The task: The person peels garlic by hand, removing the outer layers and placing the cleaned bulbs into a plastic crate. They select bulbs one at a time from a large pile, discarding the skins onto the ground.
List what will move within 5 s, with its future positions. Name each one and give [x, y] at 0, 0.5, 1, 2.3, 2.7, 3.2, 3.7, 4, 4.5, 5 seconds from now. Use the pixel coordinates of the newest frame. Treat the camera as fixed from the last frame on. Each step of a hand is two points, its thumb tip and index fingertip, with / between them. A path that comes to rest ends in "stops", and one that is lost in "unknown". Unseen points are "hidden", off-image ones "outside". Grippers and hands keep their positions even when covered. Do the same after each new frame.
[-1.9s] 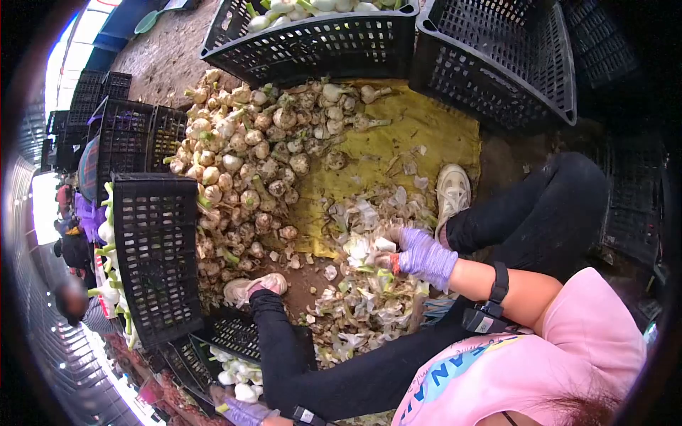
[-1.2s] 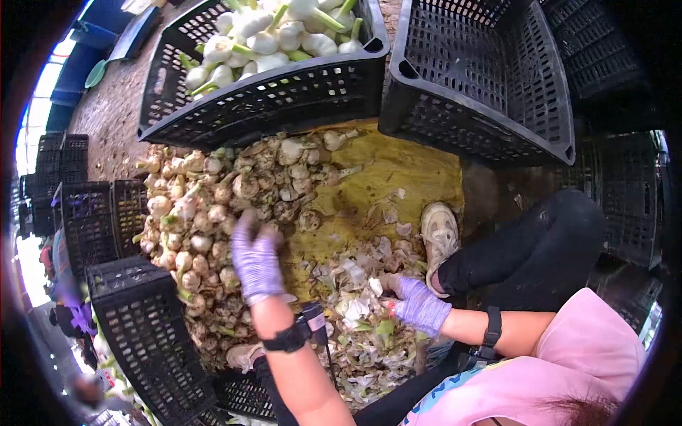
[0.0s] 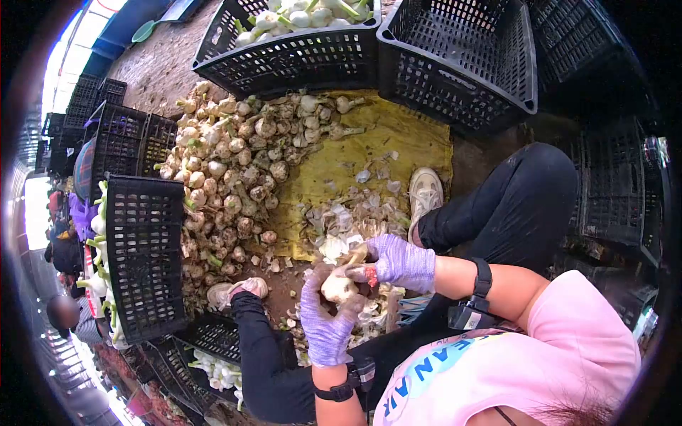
garlic bulb with green stem: [338, 288] [341, 287] [337, 274] [344, 281] [338, 281] [324, 298] [340, 295] [305, 307] [306, 266] hidden
left hand: [360, 300]/[322, 269] [353, 294]/[323, 269] [336, 273]/[322, 259] [353, 295]/[321, 265] [320, 281]/[317, 263] [300, 304]/[292, 276] [327, 304]/[312, 278] [291, 315]/[272, 289] [288, 272]/[286, 258] [268, 109]/[254, 100]
right hand: [347, 278]/[348, 273] [353, 282]/[345, 274] [358, 269]/[347, 247] [352, 269]/[348, 257] [350, 275]/[343, 254] [363, 299]/[335, 259] [349, 267]/[341, 258] [356, 246]/[349, 242] [355, 300]/[342, 283] [352, 248]/[344, 229]

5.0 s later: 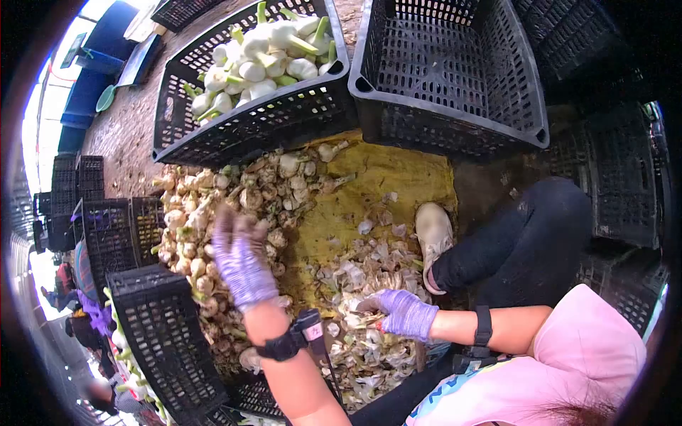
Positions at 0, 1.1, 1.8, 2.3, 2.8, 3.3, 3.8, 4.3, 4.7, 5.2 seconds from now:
small garlic bulb with green stem: hidden [346, 354] [372, 374] [363, 357] [357, 367] [326, 371] [355, 357] [278, 319] [319, 334] [352, 366]
garlic bulb with green stem: [286, 310] [286, 310] [286, 310] [286, 310] [286, 310] [286, 310] [286, 310] [283, 302] [302, 312] [373, 383]
left hand: [245, 223]/[227, 208] [366, 357]/[329, 341] [391, 377]/[356, 369] [338, 375]/[354, 350] [357, 372]/[343, 365] [320, 387]/[316, 367] [334, 365]/[339, 350] [290, 303]/[277, 297] [315, 319]/[292, 301] [388, 378]/[355, 385]
right hand: [372, 328]/[360, 309] [372, 341]/[356, 323] [380, 377]/[370, 362] [378, 355]/[368, 344] [379, 350]/[368, 350] [389, 348]/[370, 320] [370, 345]/[369, 333] [371, 325]/[353, 310] [367, 340]/[368, 329] [376, 374]/[369, 358]

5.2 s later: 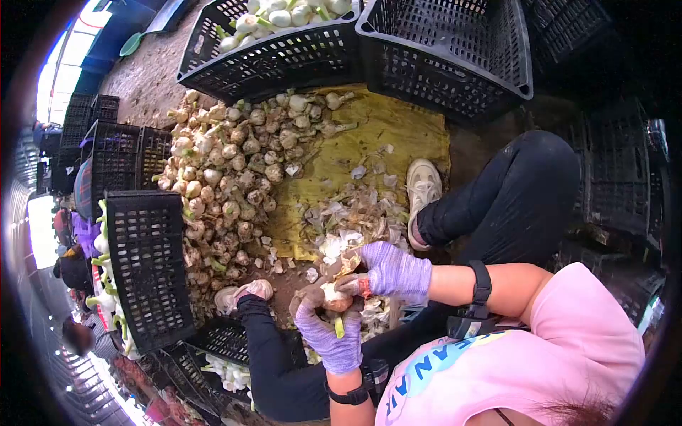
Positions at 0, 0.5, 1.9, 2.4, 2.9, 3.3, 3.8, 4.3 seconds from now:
small garlic bulb with green stem: [320, 285] [355, 326] [337, 316] [345, 317] [341, 313] [340, 315] [338, 319] [324, 315]
garlic bulb with green stem: [337, 297] [339, 302] [325, 287] [346, 287] [331, 278] [326, 276] [336, 290] [296, 286]
left hand: [354, 301]/[318, 295] [341, 307]/[329, 284] [321, 301]/[317, 276] [334, 299]/[318, 277] [331, 295]/[315, 276] [332, 286]/[316, 277] [334, 305]/[317, 303] [292, 304]/[297, 287]
right hand: [342, 290]/[338, 276] [358, 296]/[337, 275] [356, 242]/[343, 252] [346, 275]/[340, 263] [352, 290]/[338, 264] [349, 296]/[339, 261] [348, 246]/[346, 237] [355, 281]/[344, 253]

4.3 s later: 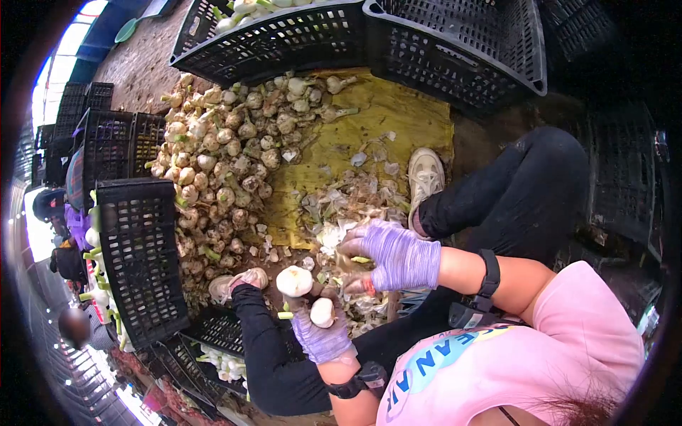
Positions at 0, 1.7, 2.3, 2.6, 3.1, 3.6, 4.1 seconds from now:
large garlic bulb: hidden [260, 213] [330, 284] [340, 272] [340, 283] [338, 287] [335, 286]
left hand: [289, 300]/[294, 281] [273, 213]/[269, 211] [362, 300]/[305, 269] [341, 303]/[320, 286] [372, 304]/[315, 272] [359, 304]/[313, 277] [307, 284]/[333, 266]
right hand: [357, 277]/[345, 248] [337, 235]/[331, 224] [348, 264]/[334, 265] [359, 237]/[344, 257] [350, 267]/[335, 264] [355, 285]/[339, 261] [360, 289]/[343, 265]

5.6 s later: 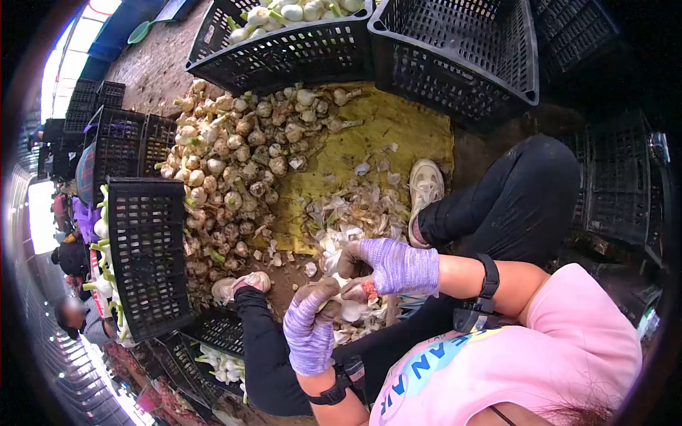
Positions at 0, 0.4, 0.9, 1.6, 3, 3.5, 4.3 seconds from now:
large garlic bulb: [350, 305] [339, 312] [306, 283] [328, 278] hidden hidden hidden
garlic bulb with long green stem: hidden hidden hidden hidden [295, 153] [324, 222] [335, 278]
left hand: [339, 305]/[328, 290] [324, 303]/[317, 289] [304, 288]/[296, 276] [313, 282]/[307, 269] [297, 157]/[289, 146] [317, 233]/[306, 222] [355, 291]/[317, 270]
right hand: [346, 297]/[345, 275] [363, 306]/[339, 289] [352, 262]/[334, 244] [358, 293]/[360, 276] [345, 213]/[347, 211] [340, 237]/[330, 215] [347, 276]/[337, 261]

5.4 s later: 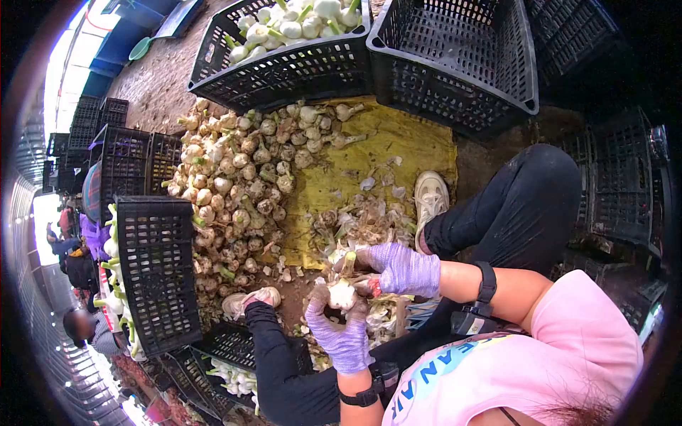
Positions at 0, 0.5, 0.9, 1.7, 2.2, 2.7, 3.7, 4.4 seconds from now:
garlic bulb with long green stem: [342, 294] [342, 292] [347, 293] [339, 296] [350, 298] [345, 308] [336, 291] [337, 294]
left hand: [363, 303]/[325, 292] [329, 296]/[335, 279] [322, 287]/[345, 277] [332, 301]/[300, 283] [370, 304]/[321, 273] [321, 309]/[335, 283] [330, 300]/[321, 283] [350, 313]/[341, 306]
right hand: [357, 291]/[345, 271] [360, 288]/[348, 278] [364, 289]/[352, 279] [357, 286]/[339, 265] [349, 293]/[344, 275] [361, 301]/[348, 283] [362, 269]/[343, 270] [362, 305]/[348, 270]

